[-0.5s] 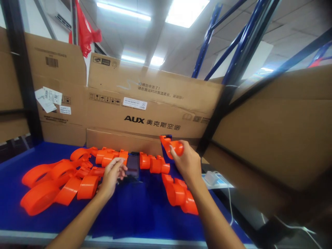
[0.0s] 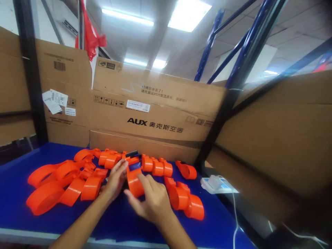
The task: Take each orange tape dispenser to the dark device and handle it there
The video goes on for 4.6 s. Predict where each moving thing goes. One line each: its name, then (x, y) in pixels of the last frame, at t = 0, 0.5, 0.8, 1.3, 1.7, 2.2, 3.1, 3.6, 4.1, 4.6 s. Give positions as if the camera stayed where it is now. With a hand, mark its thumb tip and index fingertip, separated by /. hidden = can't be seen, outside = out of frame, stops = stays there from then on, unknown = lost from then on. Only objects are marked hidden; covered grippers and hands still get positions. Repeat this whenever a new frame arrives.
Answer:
orange tape dispenser: (135, 178) (138, 189) (137, 192) (136, 196) (130, 195) (116, 186) (134, 197) (137, 200) (132, 199) (134, 197)
black blade guard: (132, 154) (139, 161) (140, 164) (138, 166) (136, 162) (126, 158) (138, 166) (137, 167) (135, 166) (136, 169)
small blue plastic piece: (135, 166) hidden hidden hidden (147, 175) (155, 174) hidden hidden hidden hidden
left hand: (127, 162)/(128, 160) (134, 167)/(134, 161) (135, 169)/(136, 164) (137, 172)/(136, 167) (132, 168)/(132, 168) (120, 157)/(124, 164) (134, 168)/(135, 170) (138, 171)/(139, 170) (135, 168)/(136, 171) (135, 168)/(135, 173)
right hand: (131, 191)/(136, 174) (146, 167)/(144, 166) (145, 173)/(144, 176) (145, 177)/(145, 182) (144, 176)/(142, 176) (150, 174)/(149, 173) (144, 175)/(146, 160) (144, 174)/(143, 165) (143, 176)/(141, 165) (144, 178)/(141, 165)

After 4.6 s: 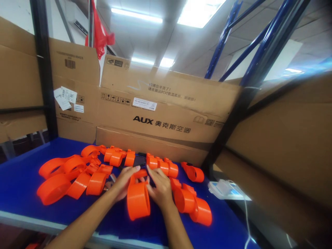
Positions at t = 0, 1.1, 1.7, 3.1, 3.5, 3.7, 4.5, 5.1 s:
orange tape dispenser: (138, 196) (139, 197) (135, 195) (130, 197) (132, 198) (133, 200) (119, 186) (109, 176)
black blade guard: (141, 167) (137, 166) (141, 164) (138, 165) (139, 166) (140, 167) (149, 165) hidden
right hand: (149, 177)/(146, 164) (147, 178)/(142, 164) (145, 173)/(144, 164) (163, 175)/(159, 177) (160, 172)/(155, 171) (150, 173)/(147, 164) (153, 170)/(153, 164) (141, 176)/(140, 175)

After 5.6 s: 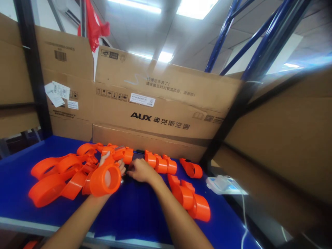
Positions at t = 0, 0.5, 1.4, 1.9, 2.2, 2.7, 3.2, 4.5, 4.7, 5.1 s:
orange tape dispenser: (106, 176) (114, 181) (131, 192) (125, 187) (109, 174) (99, 174) (125, 169) (183, 169) (181, 169) (179, 169)
metal blade strip: hidden hidden (141, 160) (150, 158) hidden hidden hidden hidden hidden hidden
right hand: (129, 172)/(129, 172) (138, 159)/(134, 159) (147, 162)/(145, 162) (154, 160)/(153, 161) unknown

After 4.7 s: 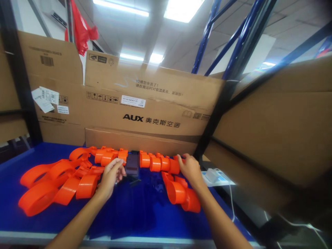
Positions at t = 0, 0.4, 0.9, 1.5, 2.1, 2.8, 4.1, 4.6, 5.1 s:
orange tape dispenser: hidden (181, 164) (182, 147) (124, 173) (133, 169) (134, 178) hidden hidden (125, 179)
small blue plastic piece: hidden hidden hidden (125, 161) (141, 152) (142, 157) (145, 162) hidden hidden
left hand: (123, 160)/(125, 162) (123, 160)/(125, 162) (123, 160)/(126, 163) (120, 157)/(122, 158) (133, 148)/(134, 147) (134, 154)/(135, 153) unknown
right hand: (179, 156)/(183, 157) (181, 160)/(185, 159) (181, 147)/(186, 142) (128, 182)/(129, 167) (142, 153)/(140, 151) (142, 160)/(141, 162) (142, 160)/(141, 163) (139, 176)/(137, 177) (141, 163)/(139, 164)

